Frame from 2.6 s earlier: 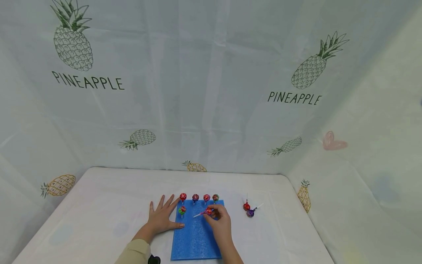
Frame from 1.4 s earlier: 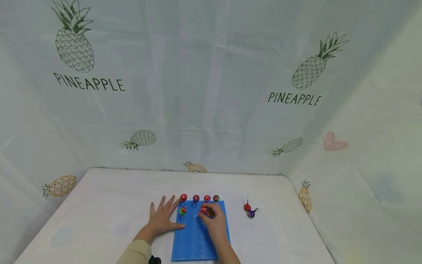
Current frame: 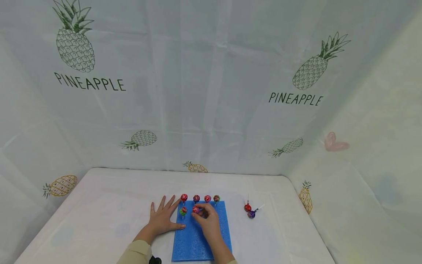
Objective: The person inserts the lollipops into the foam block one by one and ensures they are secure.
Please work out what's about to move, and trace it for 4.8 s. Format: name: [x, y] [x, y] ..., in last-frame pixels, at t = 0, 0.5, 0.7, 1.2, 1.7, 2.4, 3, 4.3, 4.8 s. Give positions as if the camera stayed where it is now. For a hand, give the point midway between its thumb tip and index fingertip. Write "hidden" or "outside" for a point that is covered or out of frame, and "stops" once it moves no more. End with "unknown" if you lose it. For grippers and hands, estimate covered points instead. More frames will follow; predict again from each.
right hand: [193, 212] [193, 214] [192, 214] [193, 213] [196, 214] [215, 215] [231, 216] [251, 220] [251, 219]

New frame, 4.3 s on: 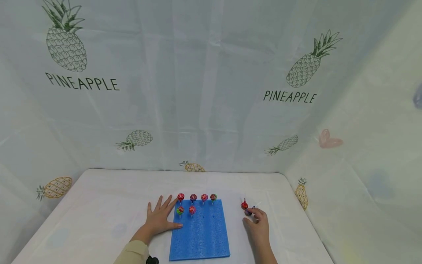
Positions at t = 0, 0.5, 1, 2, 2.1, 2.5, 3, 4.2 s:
purple wrapped lollipop: [249, 212] [247, 214] [244, 215] [247, 220] [246, 220] [239, 219] [226, 214] [213, 212]
right hand: [248, 218] [247, 217] [245, 219] [247, 223] [246, 224] [237, 221] [227, 215] [213, 218]

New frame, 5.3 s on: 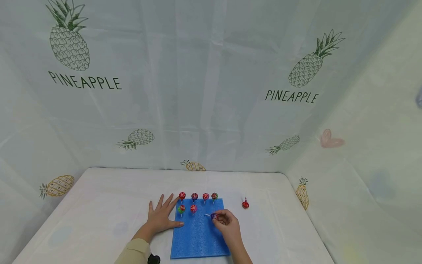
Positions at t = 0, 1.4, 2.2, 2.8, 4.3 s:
purple wrapped lollipop: [214, 216] [206, 210] stops
right hand: [214, 220] [205, 213] [203, 211] [203, 211] [224, 210]

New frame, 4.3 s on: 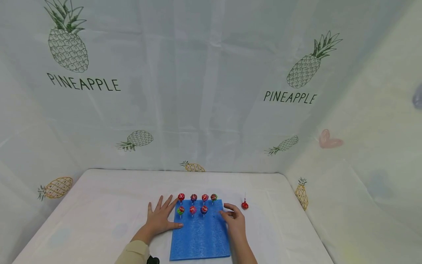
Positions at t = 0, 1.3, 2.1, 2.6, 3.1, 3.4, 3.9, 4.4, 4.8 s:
red wrapped lollipop: [245, 205] [245, 205] [242, 208] [238, 212] stops
right hand: [223, 211] [243, 209] [241, 212] [238, 216] stops

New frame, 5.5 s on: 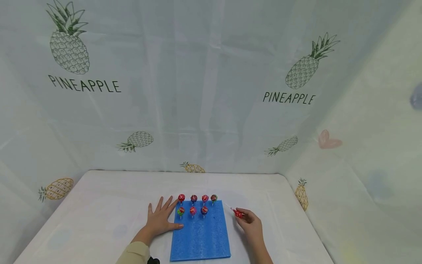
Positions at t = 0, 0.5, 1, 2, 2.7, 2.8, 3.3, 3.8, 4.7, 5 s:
red wrapped lollipop: [238, 213] [236, 212] [230, 209] [223, 211] [218, 208] [217, 208] stops
right hand: [238, 217] [236, 214] [229, 212] [223, 213] [218, 211] [217, 210] [215, 211] stops

